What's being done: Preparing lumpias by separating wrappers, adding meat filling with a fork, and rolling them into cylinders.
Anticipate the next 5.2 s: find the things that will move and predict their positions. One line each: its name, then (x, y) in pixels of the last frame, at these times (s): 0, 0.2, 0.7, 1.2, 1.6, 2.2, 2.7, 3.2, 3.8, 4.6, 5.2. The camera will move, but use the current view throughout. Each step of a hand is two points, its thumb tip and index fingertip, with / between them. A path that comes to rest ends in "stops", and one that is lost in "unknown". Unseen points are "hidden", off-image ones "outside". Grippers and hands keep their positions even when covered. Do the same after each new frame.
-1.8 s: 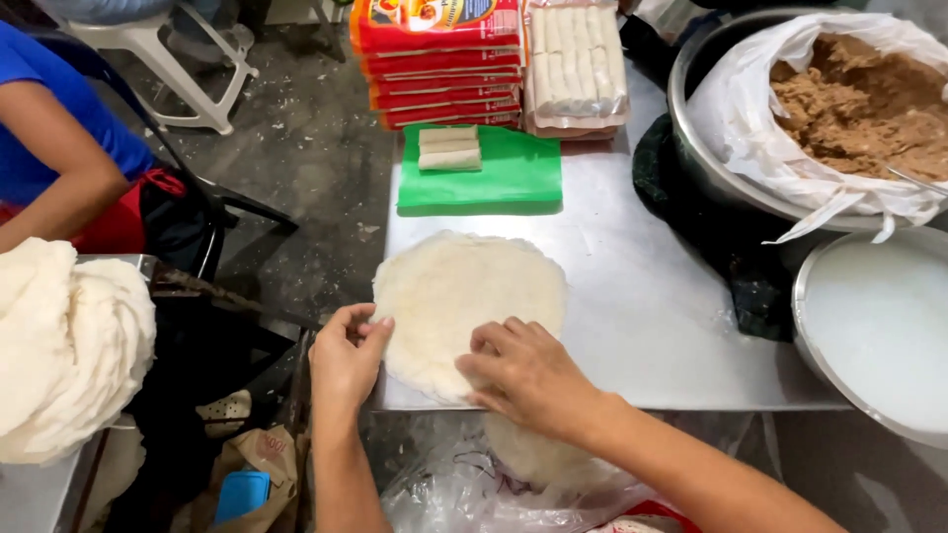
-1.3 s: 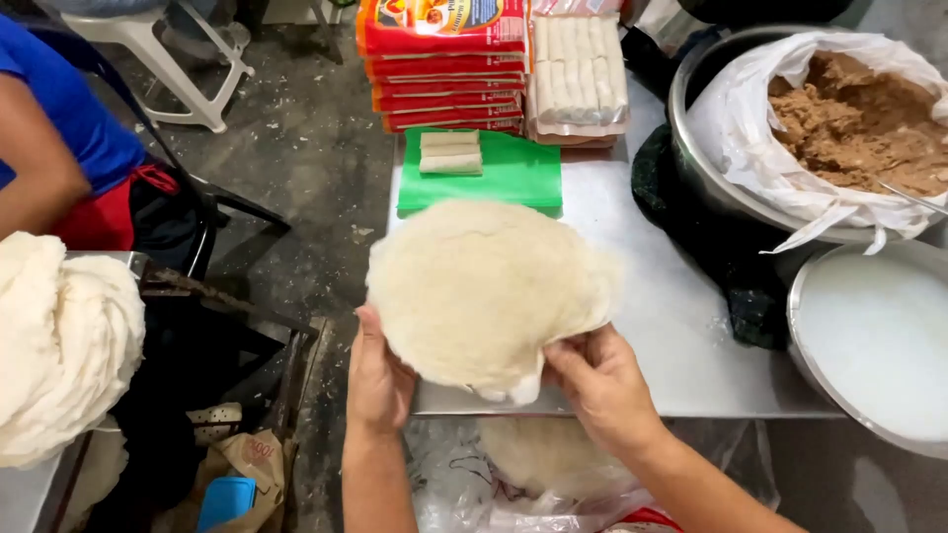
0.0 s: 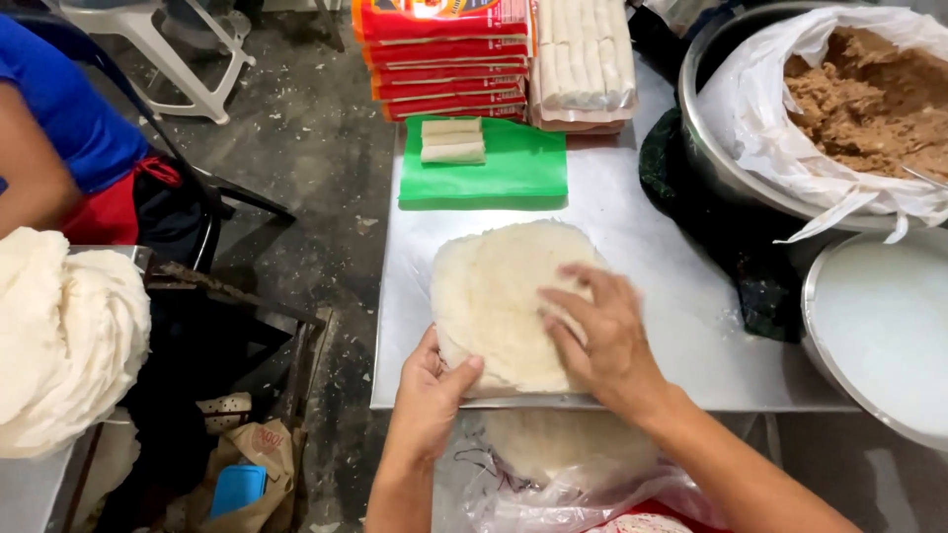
stack of round lumpia wrappers: (515, 308) (529, 303) (516, 314) (467, 325) (459, 317) (412, 314) stops
thin round lumpia wrapper: hidden hidden (541, 285) (629, 250) (711, 142) (517, 331) (522, 335) (525, 319) (540, 308) (537, 306) (539, 325)
left hand: (483, 358)/(472, 314) (483, 348)/(486, 303) (472, 322)/(452, 277) (424, 306)/(420, 292) (407, 307)/(374, 275) (452, 364)/(451, 324) (474, 380)/(446, 324) (471, 359)/(440, 308) (495, 376)/(458, 300) (484, 349)/(452, 286) (474, 335)/(451, 275)
right hand: (548, 320)/(543, 294) (485, 396)/(508, 329) (553, 303)/(554, 310) (685, 225)/(684, 196) (794, 133)/(811, 111) (510, 393)/(510, 375) (511, 337)/(513, 344) (496, 407)/(506, 374) (501, 374)/(504, 361) (536, 329)/(520, 328) (510, 308)/(510, 310)

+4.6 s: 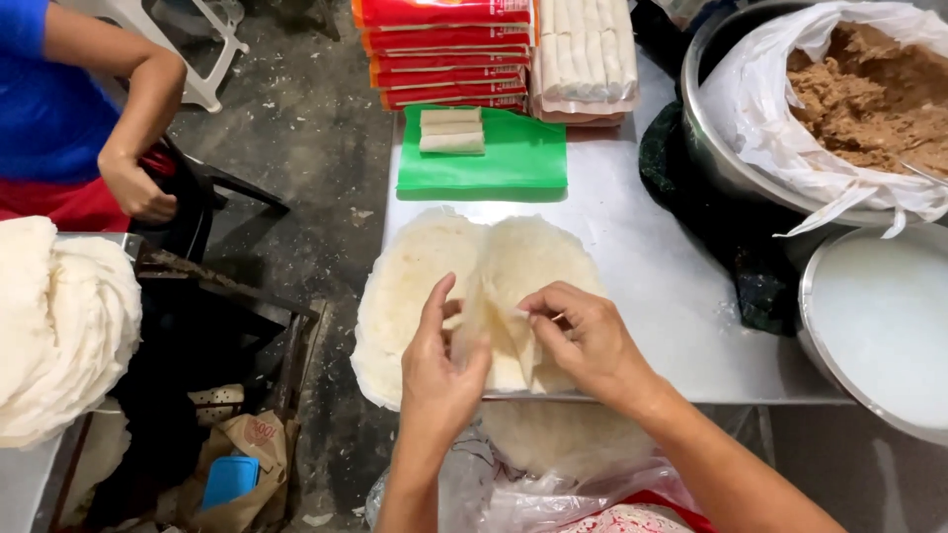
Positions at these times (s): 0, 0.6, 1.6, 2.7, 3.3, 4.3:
thin round lumpia wrapper: (539, 296) (541, 314) (550, 342) (698, 293) (592, 302) (588, 299)
thin round lumpia wrapper: hidden (498, 343) (490, 350) (454, 299) (445, 303) (445, 303)
left hand: (485, 338)/(453, 275) (476, 324)/(453, 264) (491, 310)/(462, 260) (462, 284)/(467, 253) (523, 342)/(503, 299) (547, 356)/(515, 284)
right hand: (538, 318)/(522, 318) (512, 298)/(512, 299) (553, 334)/(531, 322) (815, 297)/(750, 265) (606, 345)/(594, 333) (599, 324)/(579, 317)

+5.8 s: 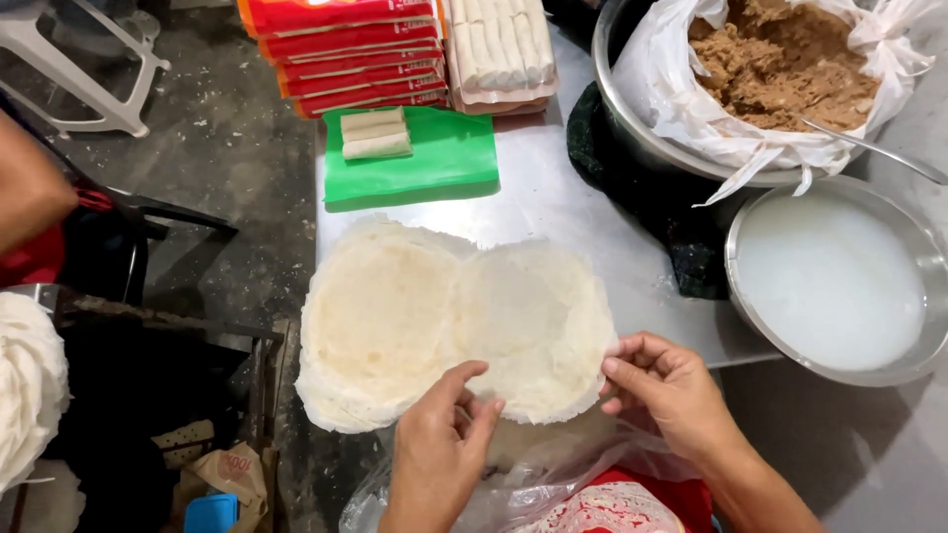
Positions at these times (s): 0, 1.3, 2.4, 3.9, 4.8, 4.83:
thin round lumpia wrapper: (533, 332) (524, 314) (531, 342) (610, 289) (548, 333) (537, 337)
thin round lumpia wrapper: hidden hidden hidden (390, 344) (393, 316) (393, 316)
left hand: (497, 406)/(487, 370) (538, 355)/(530, 318) (533, 333)/(540, 324) (318, 340)/(318, 330) (535, 327)/(518, 298) (529, 322)/(510, 294)
right hand: (603, 367)/(603, 361) (586, 352)/(572, 343) (556, 345)/(544, 339) (676, 267)/(677, 251) (557, 311)/(548, 286) (557, 314)/(551, 286)

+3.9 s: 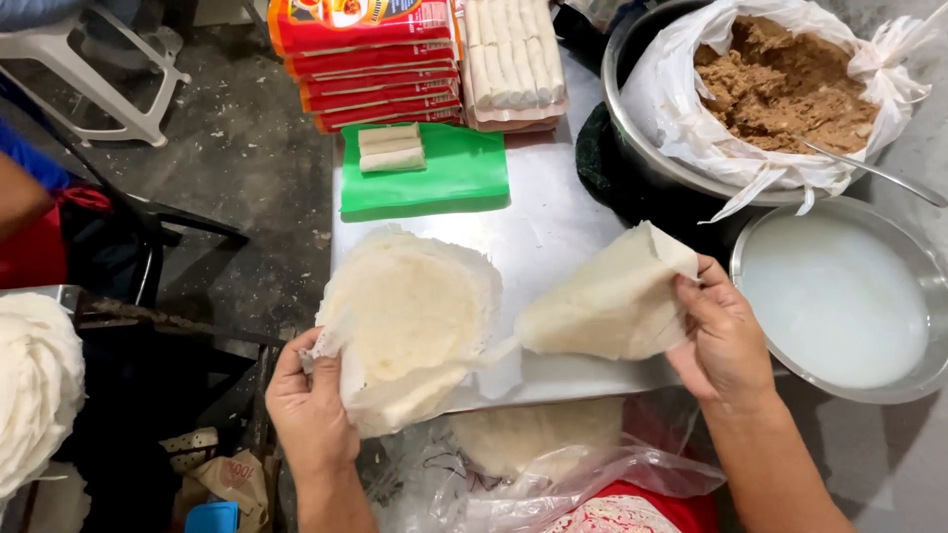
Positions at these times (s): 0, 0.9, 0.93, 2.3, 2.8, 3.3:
thin round lumpia wrapper: (615, 301) (553, 341) (543, 344) (567, 322) (559, 337) (555, 343)
thin round lumpia wrapper: (400, 348) (404, 321) stops
left hand: (331, 342)/(332, 334) (541, 334)/(525, 306) (535, 329)/(517, 302) (531, 331)/(519, 308) (514, 334)/(535, 333) (506, 350)/(533, 346)
right hand: (678, 280)/(679, 265) (563, 319)/(555, 296) (562, 322)/(557, 296) (547, 336)/(528, 330) (543, 331)/(536, 308) (567, 348)/(545, 312)

